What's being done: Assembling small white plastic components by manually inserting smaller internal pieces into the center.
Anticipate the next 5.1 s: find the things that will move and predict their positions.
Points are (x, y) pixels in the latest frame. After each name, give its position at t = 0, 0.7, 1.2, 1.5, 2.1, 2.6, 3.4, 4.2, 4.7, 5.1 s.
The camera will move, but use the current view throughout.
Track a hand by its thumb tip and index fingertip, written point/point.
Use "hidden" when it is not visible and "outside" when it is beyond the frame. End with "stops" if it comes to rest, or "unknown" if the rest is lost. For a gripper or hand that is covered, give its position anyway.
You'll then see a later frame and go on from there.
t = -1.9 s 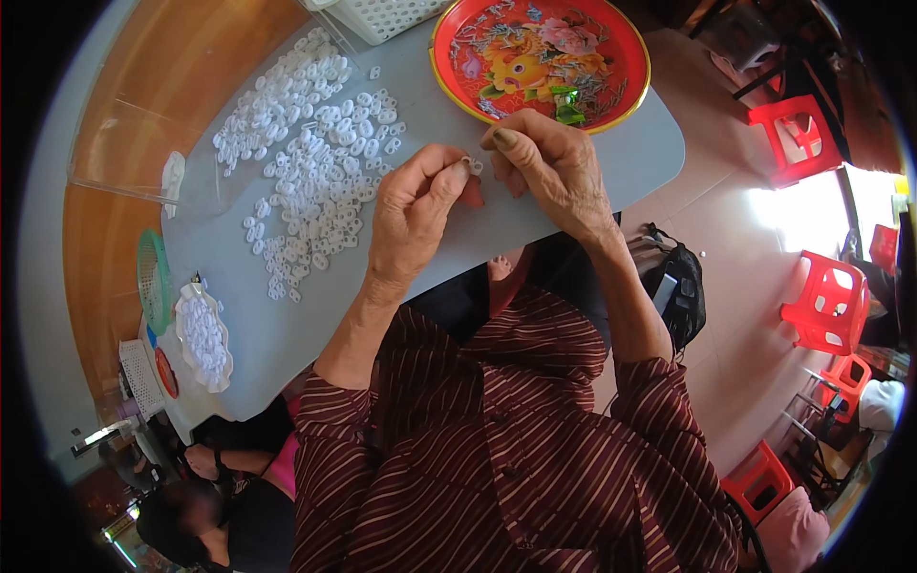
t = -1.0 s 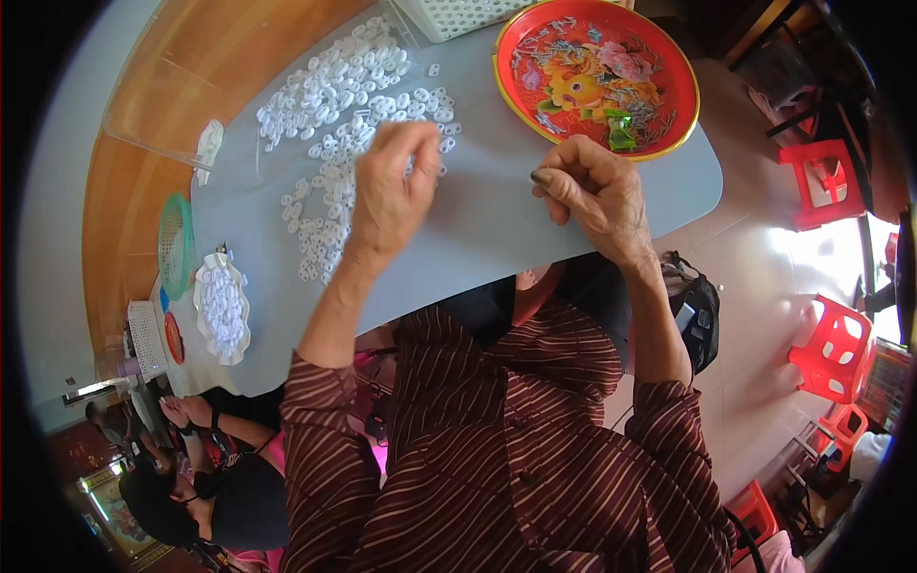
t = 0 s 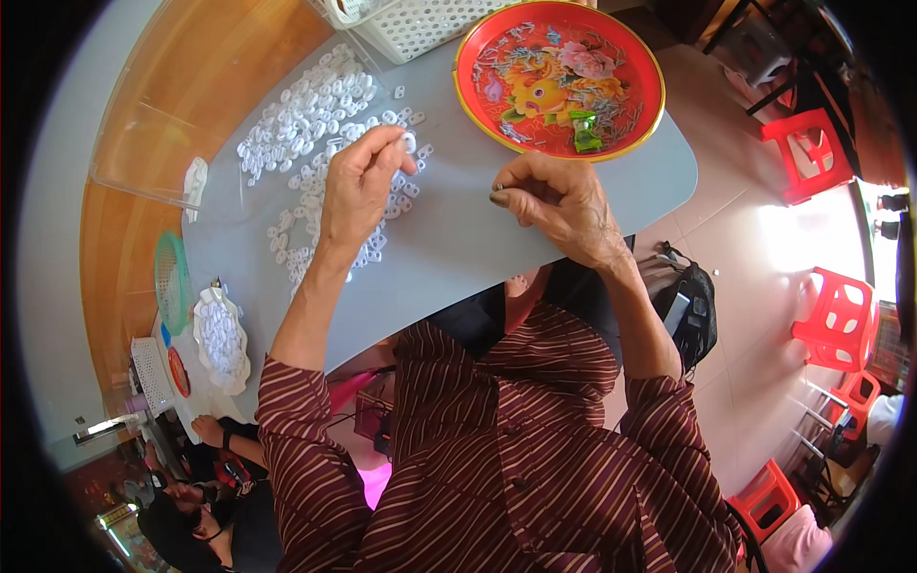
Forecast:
small white plastic insert: (497, 186) (519, 166) (520, 163) (515, 168) (501, 172) (499, 172) (508, 170) stops
white oval plastic shell: (410, 142) (498, 172) (496, 168) (501, 169) (490, 148) (493, 151) stops
left hand: (402, 145)/(403, 139) (484, 165)/(502, 167) (486, 180)/(492, 175) (489, 178)/(491, 163) (474, 146)/(489, 157) (483, 148)/(492, 160) (490, 151)/(493, 154) (497, 153)/(495, 163) (488, 154)/(484, 167) (491, 147)/(490, 161)
right hand: (499, 198)/(504, 192) (525, 160)/(523, 165) (528, 156)/(525, 159) (523, 164)/(522, 163) (516, 168)/(508, 151) (515, 168)/(515, 149) (519, 169)/(517, 148) (522, 162)/(519, 140) stops

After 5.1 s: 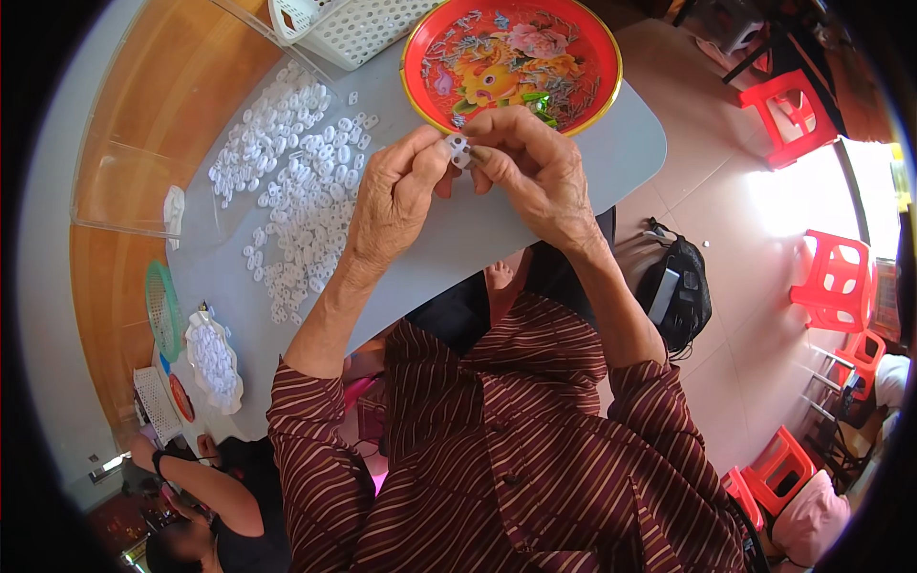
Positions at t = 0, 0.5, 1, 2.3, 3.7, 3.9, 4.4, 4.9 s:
white oval plastic shell: (454, 145) (466, 145) (459, 154) (462, 179) hidden hidden hidden hidden
left hand: (443, 142)/(447, 156) (455, 149)/(451, 159) (443, 150)/(442, 169) (439, 170)/(442, 189) (490, 185)/(493, 206) (469, 172)/(482, 197) (419, 139)/(437, 175) (444, 160)/(461, 170)
right hand: (479, 158)/(475, 131) (477, 162)/(474, 133) (455, 189)/(454, 139) (460, 195)/(469, 172) (388, 107)/(394, 108) (391, 110)/(393, 105) (451, 150)/(450, 138) (463, 152)/(461, 142)

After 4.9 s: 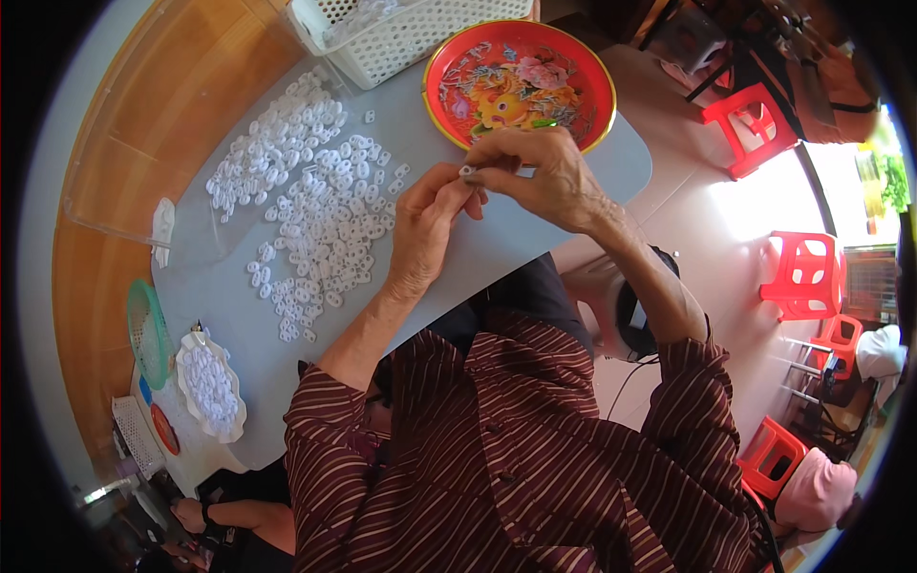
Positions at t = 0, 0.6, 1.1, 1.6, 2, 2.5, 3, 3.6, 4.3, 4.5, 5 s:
small white plastic insert: (467, 172) (477, 193) (481, 196) (469, 193) (477, 199) (486, 196) (489, 200) (494, 207) stops
left hand: (463, 179)/(477, 188) (471, 195)/(478, 213) (477, 195)/(481, 214) (465, 193)/(476, 210) (468, 199)/(479, 215) (477, 199)/(479, 216) (488, 203)/(481, 217) (487, 204)/(483, 217) (485, 207)/(480, 226) (485, 209)/(478, 228) (486, 209)/(489, 214)
right hand: (485, 171)/(482, 163) (495, 86)/(492, 82) (490, 83)/(496, 84) (504, 149)/(496, 139) (503, 182)/(498, 172) (499, 184)/(502, 166) (503, 189)/(504, 167) (498, 196)/(502, 188) (507, 206)/(501, 187) stops

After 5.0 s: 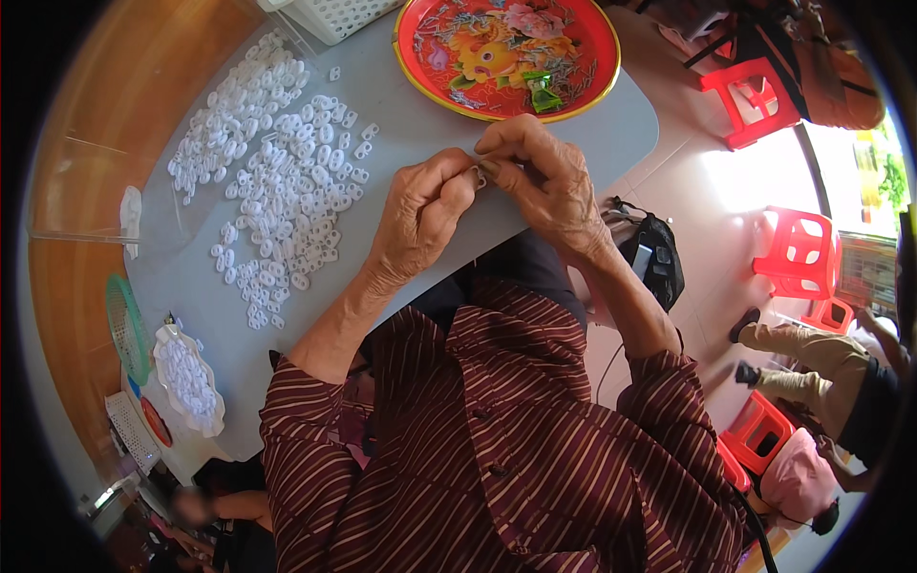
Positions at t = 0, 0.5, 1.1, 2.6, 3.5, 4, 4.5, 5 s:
small white plastic insert: (479, 178) (471, 171) (474, 169) (480, 158) stops
white oval plastic shell: hidden hidden hidden hidden hidden hidden (345, 138) (452, 157)
left hand: (468, 173)/(472, 178) (464, 167)/(464, 182) (461, 171)/(460, 184) (462, 164)/(458, 160) (334, 120)/(343, 110) (338, 115)/(340, 105) (343, 138)/(340, 128) (448, 171)/(456, 147)

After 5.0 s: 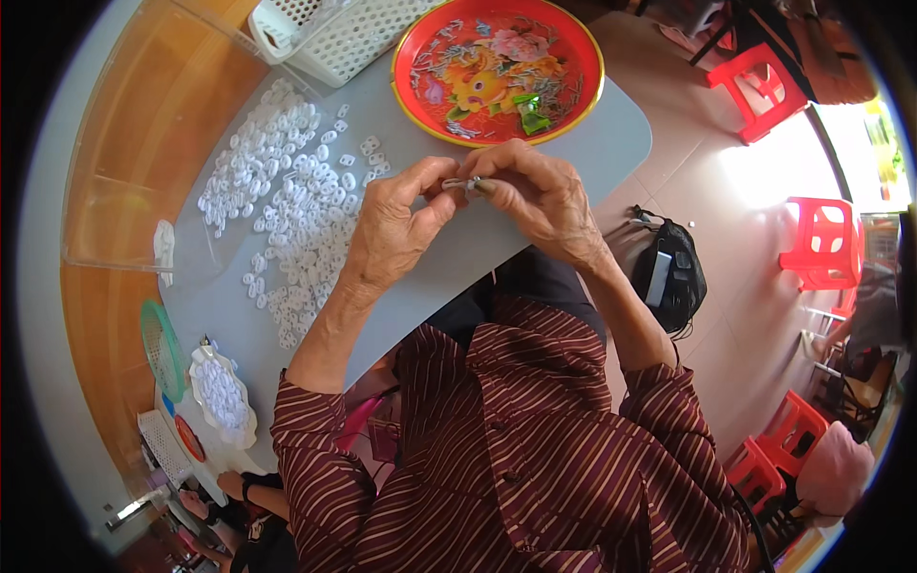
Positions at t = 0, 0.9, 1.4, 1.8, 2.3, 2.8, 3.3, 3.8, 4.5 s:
white oval plastic shell: (454, 185) (453, 179) (463, 177) (472, 157) (472, 159) (478, 173) (487, 195) (481, 193) hidden
left hand: (452, 198)/(457, 175) (446, 176)/(453, 172) (461, 172)/(466, 168) (460, 148)/(468, 150) (466, 156)/(468, 159) (467, 165)/(463, 172) (473, 184)/(467, 192) (472, 193)/(467, 210) (483, 187)/(485, 219)
right hand: (485, 185)/(483, 170) (485, 184)/(474, 169) (488, 191)/(481, 162) (493, 175)/(492, 148) (489, 176)/(489, 145) (475, 200)/(479, 154) (483, 212)/(495, 190) (488, 207)/(488, 182) (358, 118)/(351, 117)

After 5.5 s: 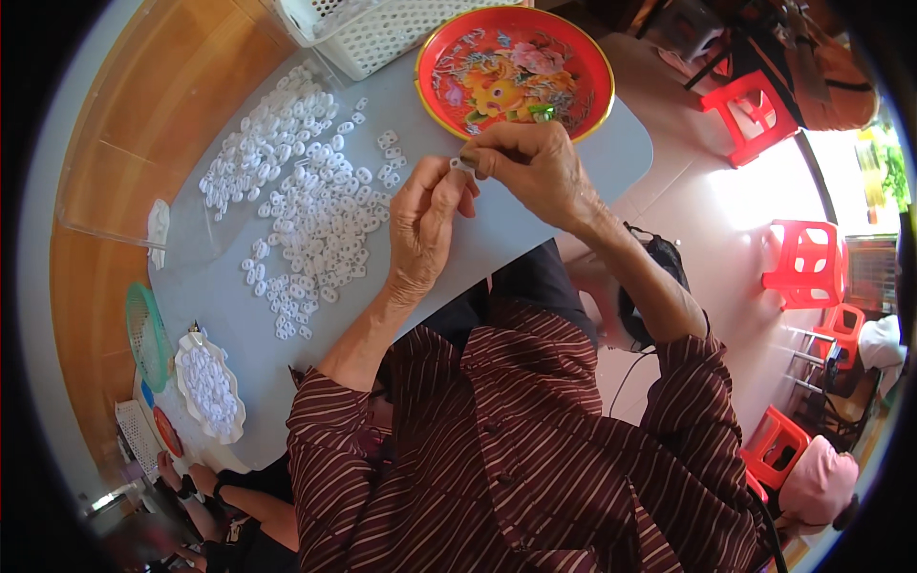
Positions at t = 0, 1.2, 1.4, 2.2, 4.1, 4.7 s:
small white plastic insert: (460, 165) (476, 190) (477, 191) (477, 190) (485, 200) (487, 196)
left hand: (459, 173)/(468, 180) (468, 188)/(476, 202) (471, 190)/(479, 203) (476, 191)/(478, 201) (480, 198)/(480, 206) (481, 198)/(477, 205)
right hand: (474, 156)/(471, 157) (523, 75)/(518, 68) (514, 68)/(509, 65) (503, 71)/(504, 70) (496, 188)/(496, 185) (491, 180)/(495, 183)

